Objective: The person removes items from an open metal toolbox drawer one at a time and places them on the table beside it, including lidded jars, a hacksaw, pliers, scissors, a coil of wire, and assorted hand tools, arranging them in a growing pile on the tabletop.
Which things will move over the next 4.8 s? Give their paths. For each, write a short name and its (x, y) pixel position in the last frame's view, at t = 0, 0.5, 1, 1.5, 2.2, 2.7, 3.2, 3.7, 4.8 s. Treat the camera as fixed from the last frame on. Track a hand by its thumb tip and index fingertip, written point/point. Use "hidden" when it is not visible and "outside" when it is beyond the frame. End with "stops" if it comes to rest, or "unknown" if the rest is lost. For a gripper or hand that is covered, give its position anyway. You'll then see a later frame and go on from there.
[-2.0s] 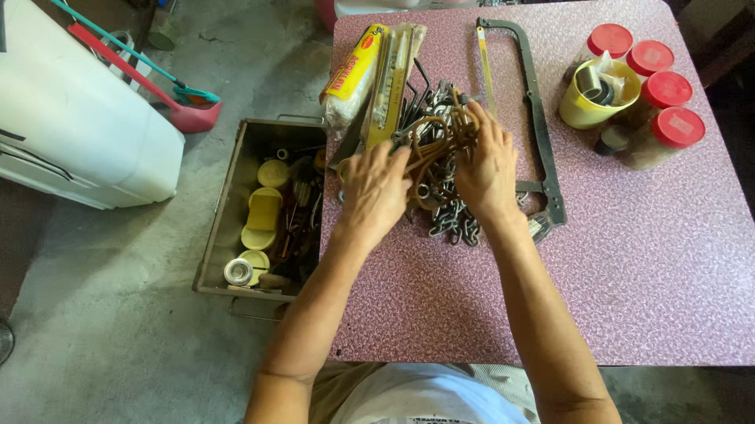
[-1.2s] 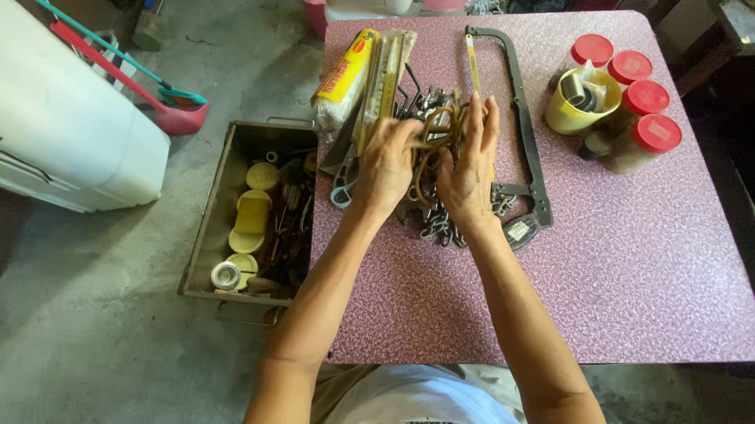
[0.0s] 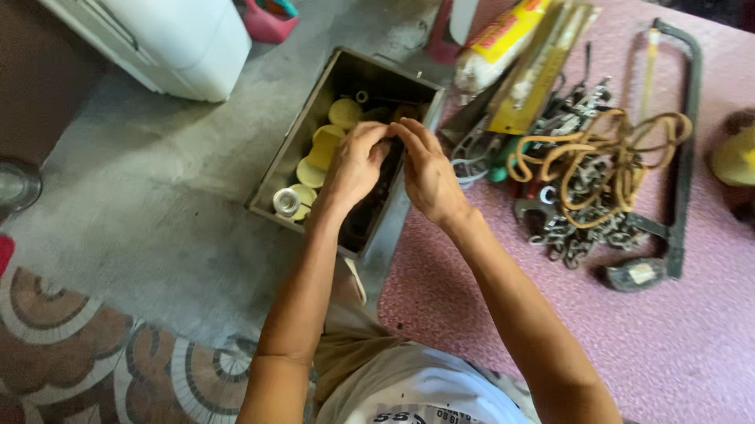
wooden-handled blade tool: hidden hidden hidden hidden (363, 171) (382, 116) (385, 111) (381, 113) (381, 116)
left hand: (385, 145)/(390, 126) (359, 181)/(361, 178) (363, 196)/(361, 183) (362, 199)/(361, 195) (366, 193)/(365, 185) (357, 153)/(370, 156) (373, 180)/(371, 165) (375, 181)/(374, 176) (376, 195)/(379, 193)
right hand: (411, 158)/(396, 122) (361, 171)/(351, 145) (365, 171)/(353, 148) (376, 137)/(369, 109) (371, 149)/(382, 123) (376, 124)/(388, 98) (376, 121)/(392, 101) (373, 122)/(391, 103) (374, 128)/(388, 111)

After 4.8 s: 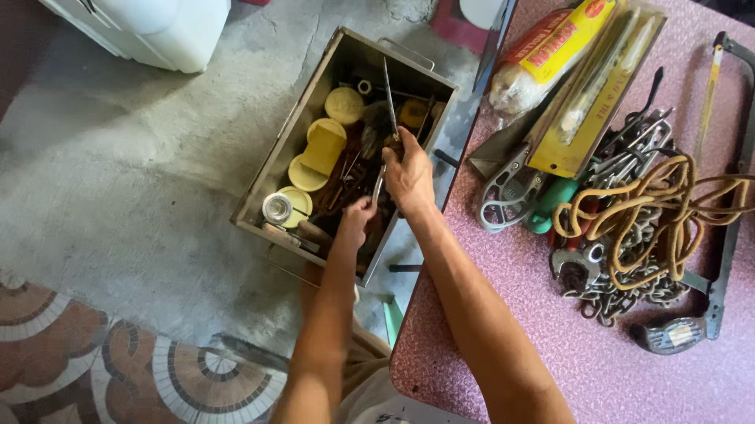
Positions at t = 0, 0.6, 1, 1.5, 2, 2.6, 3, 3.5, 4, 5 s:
wooden-handled blade tool: (394, 132) (398, 131) (405, 131) (633, 149) (679, 159) (666, 185) (657, 201) stops
silver locking pliers: (377, 188) (374, 172) (369, 149) (550, 135) (627, 148) (632, 152) stops
left hand: (376, 203)/(380, 201) (378, 210)/(379, 206) (372, 212)/(374, 200) (534, 207)/(544, 189) (602, 189)/(602, 171) (610, 223)/(625, 195) (414, 174)/(425, 156) (351, 200)/(355, 195) (343, 206)/(343, 195) (344, 198)/(341, 186)
right hand: (386, 148)/(402, 125) (387, 149)/(397, 127) (393, 154)/(405, 126) (618, 204)/(661, 151) (654, 204)/(710, 160) (650, 212)/(676, 170) (428, 189)/(418, 150) (371, 178)/(364, 157) (373, 181)/(366, 159) (368, 177)/(364, 154)

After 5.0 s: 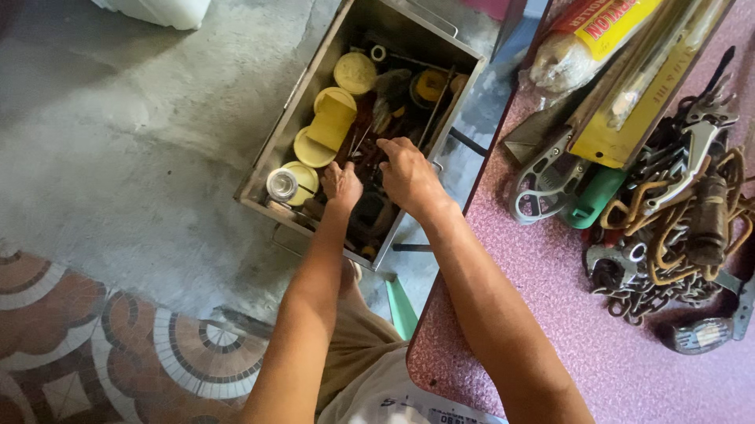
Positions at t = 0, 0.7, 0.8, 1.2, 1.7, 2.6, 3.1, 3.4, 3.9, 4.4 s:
rusty metal frame clamp: hidden (354, 150) (352, 149) (353, 147) (354, 149) (336, 153) (353, 152) (361, 148) (378, 141) (443, 164)
long screwdriver with black and orange handle: hidden (347, 141) (347, 140) (347, 141) (349, 141) (340, 144) (333, 146) (340, 145) (355, 140) (421, 156)
left hand: (352, 179)/(349, 167) (343, 165)/(339, 160) (344, 163)/(340, 159) (344, 165)/(340, 158) (350, 166)/(344, 158) (323, 178)/(316, 170) (331, 187)/(324, 176) (339, 198)/(335, 185) (350, 201)/(350, 187) (415, 240)/(410, 214)
right hand: (384, 166)/(381, 140) (387, 163)/(380, 138) (387, 164)/(381, 139) (388, 163)/(381, 139) (387, 166)/(384, 140) (392, 166)/(389, 142) (391, 178)/(386, 160) (379, 170)/(375, 150) (377, 164)/(370, 135) (407, 192)/(411, 163)

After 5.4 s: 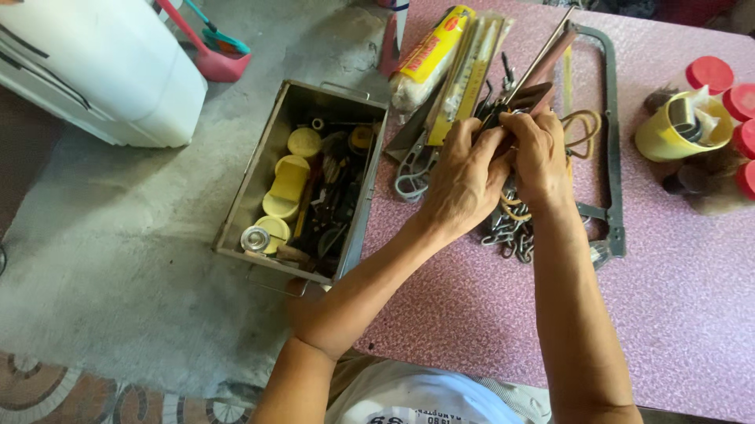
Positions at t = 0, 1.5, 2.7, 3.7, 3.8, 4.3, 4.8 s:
rusty metal frame clamp: (528, 100) (534, 142) (533, 151) (547, 155) stops
long screwdriver with black and orange handle: (513, 92) (490, 101) (487, 117) stops
left hand: (506, 159)/(504, 124) (491, 149)/(501, 121) (481, 176)/(491, 146) (432, 203)/(438, 176) (420, 199)/(427, 174) (353, 196)/(343, 179) (321, 219)/(322, 209)
right hand: (506, 136)/(509, 119) (565, 127)/(544, 115) (549, 126)/(543, 123) (494, 138)/(521, 95) (456, 160)/(463, 118) (329, 187)/(319, 169) (313, 202)/(304, 190)

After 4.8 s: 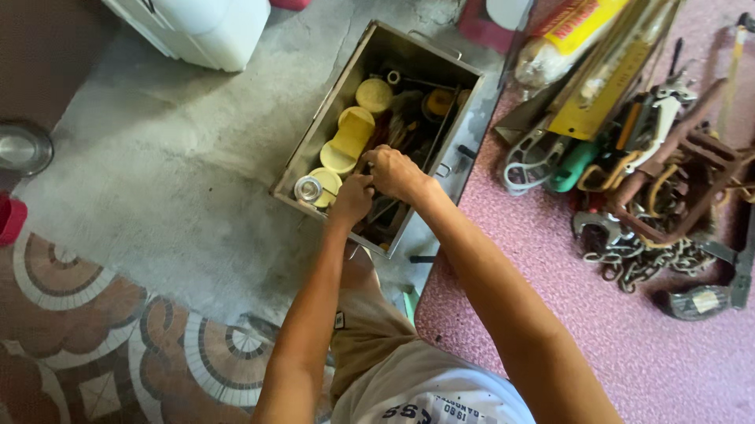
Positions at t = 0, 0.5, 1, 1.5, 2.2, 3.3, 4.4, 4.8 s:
straight steel rod: hidden hidden hidden hidden (377, 128) (387, 115) (457, 129) (590, 257)
Y-shaped socket wrench: hidden hidden hidden hidden hidden hidden (427, 164) (522, 236)
left hand: (371, 190)/(373, 179) (381, 209)/(381, 207) (382, 205)/(382, 204) (385, 192)/(381, 185) (369, 146)/(374, 140) (375, 194)/(374, 187) (427, 184)/(426, 174) (506, 242)/(504, 233)
right hand: (373, 174)/(365, 158) (386, 175)/(374, 159) (388, 175)/(374, 158) (382, 174)/(386, 163) (397, 154)/(395, 143) (396, 139)/(396, 120) (473, 173)/(474, 137) (595, 286)/(603, 257)

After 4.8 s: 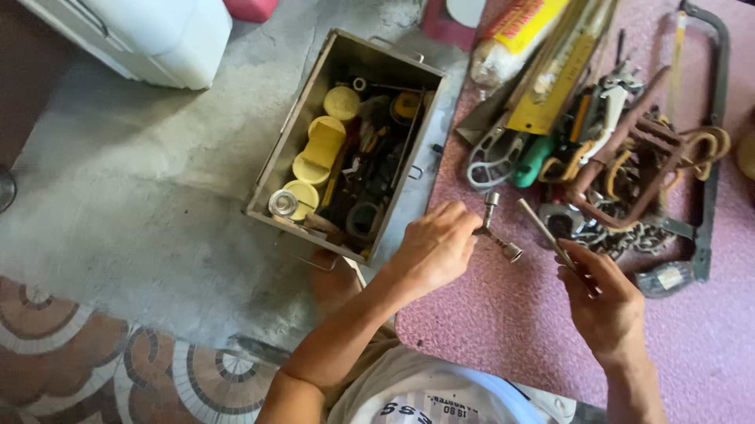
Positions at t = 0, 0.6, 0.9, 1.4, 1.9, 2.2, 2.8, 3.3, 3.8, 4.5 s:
straight steel rod: (554, 244) (537, 236) (546, 239) (549, 246) (549, 246) (549, 246) (549, 246) (549, 246) (549, 246) hidden
Y-shaped socket wrench: (487, 230) (512, 225) stops
coil of gray wire: (365, 218) (365, 218) (365, 218) (365, 218) (365, 218) (366, 214) (368, 206) (353, 192) (348, 169) (500, 202)
left hand: (472, 237)/(470, 229) (490, 225)/(489, 217) (482, 219)/(486, 211) (344, 200)/(348, 197) (355, 220)/(356, 217) (369, 213)/(370, 211) (364, 202)/(368, 200) (339, 186)/(336, 177) (334, 170)/(324, 162) (457, 188)/(460, 165)
right hand: (560, 271)/(564, 243) (561, 262)/(552, 236) (550, 259)/(556, 230) (411, 185)/(397, 169) (378, 187)/(366, 172) (378, 184)/(369, 170) (379, 184)/(370, 171) (372, 195)/(369, 169) (365, 167)/(361, 141) (525, 188)/(531, 160)

